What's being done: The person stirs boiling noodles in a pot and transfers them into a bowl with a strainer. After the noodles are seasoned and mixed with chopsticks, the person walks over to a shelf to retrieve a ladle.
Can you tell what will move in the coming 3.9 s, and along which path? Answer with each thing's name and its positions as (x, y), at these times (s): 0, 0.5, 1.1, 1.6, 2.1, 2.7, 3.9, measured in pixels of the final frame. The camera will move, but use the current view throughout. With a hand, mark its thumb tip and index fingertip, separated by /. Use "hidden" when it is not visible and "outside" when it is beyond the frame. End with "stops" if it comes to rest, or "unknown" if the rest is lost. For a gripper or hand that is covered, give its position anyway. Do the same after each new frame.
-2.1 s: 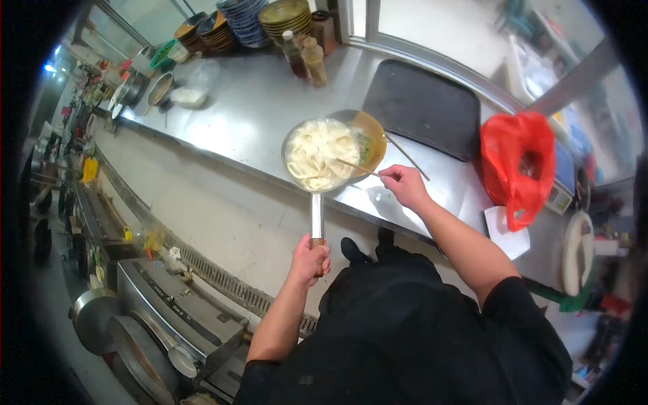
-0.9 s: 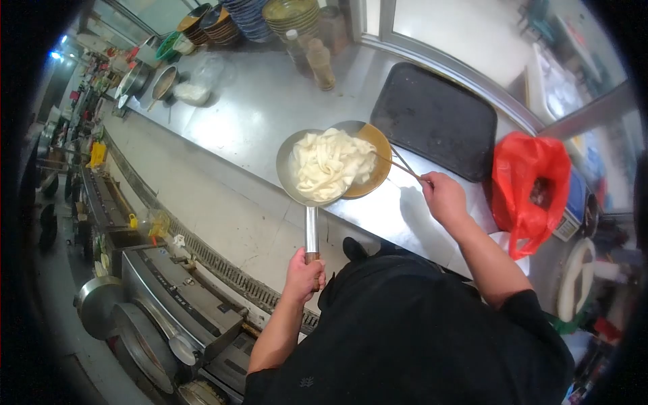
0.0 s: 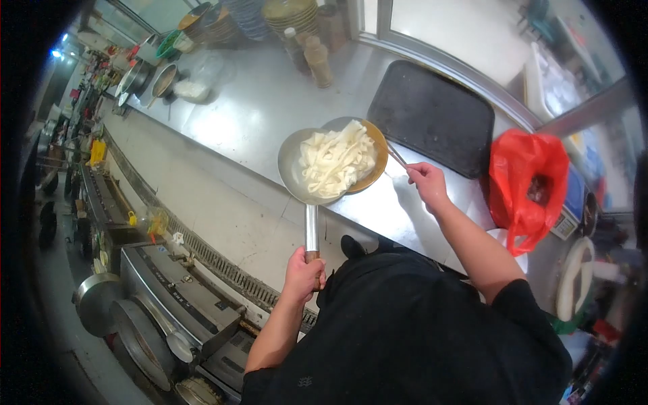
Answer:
steel ladle with wooden grip: (311, 178) (310, 175) (305, 171) (307, 167) (300, 154) (289, 147) (262, 152)
long wooden chopstick: (402, 164) (382, 161) (413, 156) (379, 163) (395, 160) (387, 152) (409, 171)
left hand: (324, 262)/(317, 255) (324, 258)/(316, 251) (321, 254)/(313, 249) (320, 252)/(313, 246) (316, 240)/(308, 234) (305, 238)/(299, 231) (277, 242)/(277, 234)
right hand: (409, 172)/(407, 171) (408, 170)/(407, 168) (424, 164)/(424, 164) (391, 173)/(390, 172) (403, 167)/(401, 167) (408, 163)/(406, 162) (431, 179)/(434, 180)

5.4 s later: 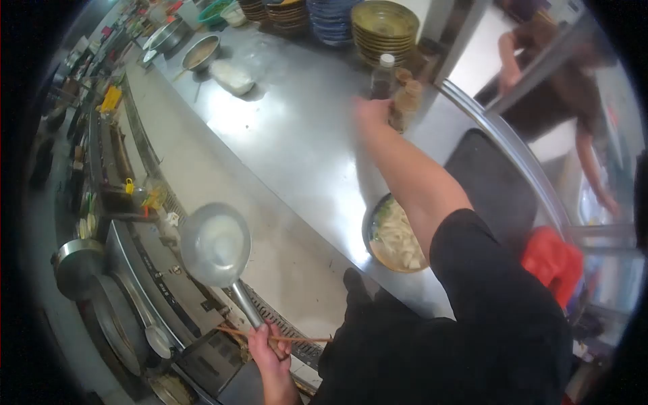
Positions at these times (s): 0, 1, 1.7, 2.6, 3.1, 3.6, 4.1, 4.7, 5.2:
steel ladle with wooden grip: (218, 252) (230, 234) (236, 252) (269, 218) (272, 210) (295, 208) (284, 218) stops
long wooden chopstick: (273, 337) (270, 330) (270, 343) (283, 322) (286, 315) (298, 321) (292, 328) stops
long wooden chopstick: (460, 267) (460, 267) (460, 267) (460, 267) (460, 267) (456, 245) (476, 269) (450, 243) (446, 240)
white-capped bottle of dark seasoning: (382, 85) (466, 200) (478, 223) (352, 135) (357, 141) stops
left hand: (263, 325)/(265, 323) (259, 316)/(264, 312) (262, 329)/(267, 326) (275, 304)/(279, 301) (279, 296)/(284, 294) (292, 301)/(296, 298) (286, 310)/(292, 305) stops
right hand: (352, 100)/(387, 98) (455, 211)/(455, 199) (464, 232)/(465, 225) (349, 157)/(354, 126) (443, 177)/(449, 164) (461, 251)/(463, 250) (481, 273)/(485, 264) (463, 248)/(458, 239) (462, 246)/(457, 237)

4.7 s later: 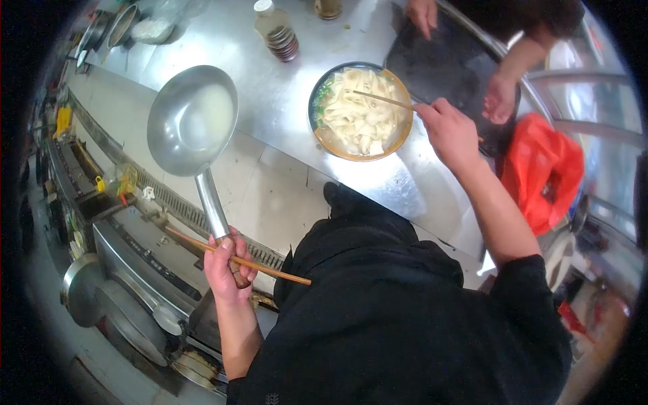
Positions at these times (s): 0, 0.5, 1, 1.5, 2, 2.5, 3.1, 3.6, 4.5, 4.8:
steel ladle with wooden grip: (194, 131) (193, 131) (195, 128) (197, 125) (203, 120) (206, 112) stops
long wooden chopstick: (239, 260) (239, 257) (240, 257) (241, 253) (242, 249) (241, 241) stops
long wooden chopstick: (405, 105) (397, 102) (399, 94) (403, 95) (406, 104) (410, 96) (406, 87) (401, 81) (398, 84) (380, 87)
left hand: (225, 239)/(231, 232) (225, 237)/(230, 231) (227, 236)/(232, 230) (229, 233)/(234, 226) (229, 227)/(237, 221) (229, 217)/(236, 213) stops
right hand: (431, 120)/(422, 110) (430, 117)/(421, 107) (421, 108)/(416, 102) (426, 108)/(419, 102) (427, 119)/(420, 113) (430, 117)/(424, 109) (427, 107)/(424, 102) (425, 102)/(421, 98) (421, 101)/(423, 102) (402, 107)/(404, 107)

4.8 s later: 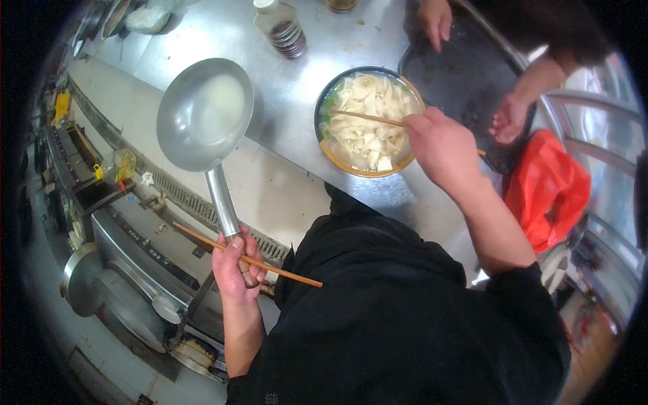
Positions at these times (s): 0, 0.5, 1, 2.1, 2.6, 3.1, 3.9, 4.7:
steel ladle with wooden grip: (207, 125) (205, 124) (205, 125) (203, 125) (204, 124) (204, 124) (205, 123) (253, 111)
long wooden chopstick: (404, 125) (405, 127) (375, 140) (423, 119) (421, 123) (419, 123) (418, 129) (419, 129)
left hand: (234, 238)/(243, 230) (235, 239)/(243, 231) (235, 239)/(244, 231) (233, 238)/(241, 229) (231, 237)/(240, 229) (231, 238)/(239, 229) (232, 237)/(240, 228) (250, 251)/(252, 238)
right hand: (419, 132)/(421, 131) (417, 136)/(415, 130) (393, 157)/(388, 146) (436, 127)/(441, 125) (432, 131)/(437, 131) (430, 134)/(434, 130) (429, 139)/(434, 137) (431, 140)/(433, 139)

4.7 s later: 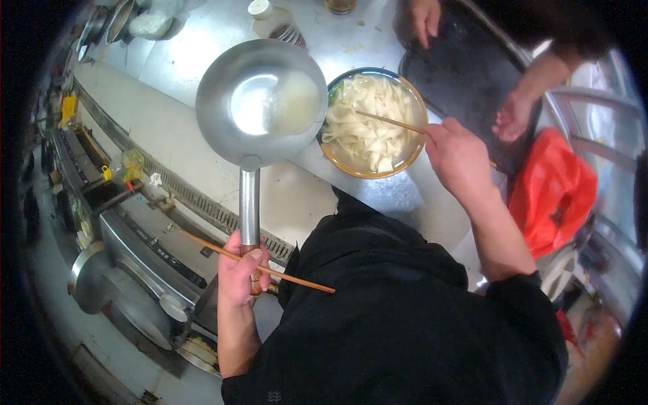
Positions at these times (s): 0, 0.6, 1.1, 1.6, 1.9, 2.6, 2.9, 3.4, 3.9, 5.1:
steel ladle with wooden grip: (260, 114) (282, 105) (226, 145) (141, 301) (158, 331) (164, 324) (145, 297) (239, 167) (313, 107) (272, 128)
long wooden chopstick: (257, 267) (267, 259) (267, 298) (185, 320) (173, 330) (179, 325) (181, 342) (233, 316) (272, 259) (253, 292)
long wooden chopstick: (423, 131) (425, 138) (412, 138) (405, 129) (387, 147) (374, 186) (403, 164) (418, 138) (423, 134) (425, 158)
left hand: (258, 250)/(260, 238) (268, 241)/(269, 230) (244, 268)/(247, 254) (178, 318)/(182, 317) (170, 326)/(172, 325) (175, 323)/(177, 323) (173, 337)/(176, 335) (232, 301)/(228, 287) (291, 251)/(281, 243) (254, 271)/(254, 259)
right hand: (435, 142)/(437, 140) (437, 149)/(439, 146) (438, 149)/(434, 139) (426, 140)/(426, 129) (399, 165)/(406, 151) (387, 200)/(396, 185) (421, 177)/(425, 167) (433, 149)/(431, 142) (434, 145)/(433, 140) (444, 172)/(441, 163)

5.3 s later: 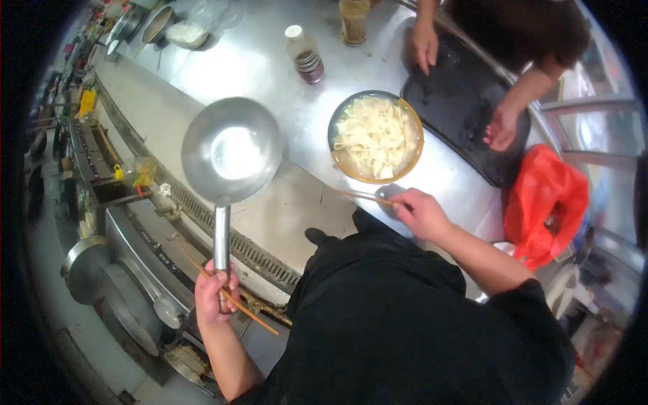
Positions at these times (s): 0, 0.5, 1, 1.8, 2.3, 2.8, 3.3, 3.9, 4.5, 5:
steel ladle with wooden grip: (231, 159) (163, 262) (141, 321) (129, 304) (127, 293) (123, 286) (129, 296) stops
long wooden chopstick: (227, 295) (200, 334) (175, 340) (147, 316) (146, 306) (144, 300) (149, 306) (155, 305) (159, 304) (155, 309)
long wooden chopstick: (385, 201) (398, 212) hidden hidden hidden hidden hidden hidden hidden hidden
left hand: (221, 272)/(229, 265) (189, 322)/(194, 317) (169, 338)/(172, 337) (143, 316)/(145, 313) (142, 305)/(144, 302) (140, 298)/(141, 296) (146, 304)/(148, 305) (152, 302)/(154, 304) (157, 302)/(160, 303) (154, 306)/(157, 310)
right hand: (398, 208)/(394, 202) (347, 233)/(345, 222) (218, 253)/(213, 247) (151, 228)/(150, 225) (146, 231)/(147, 227) (147, 235)/(148, 229) (151, 247)/(151, 242) (149, 242)/(150, 237) stops

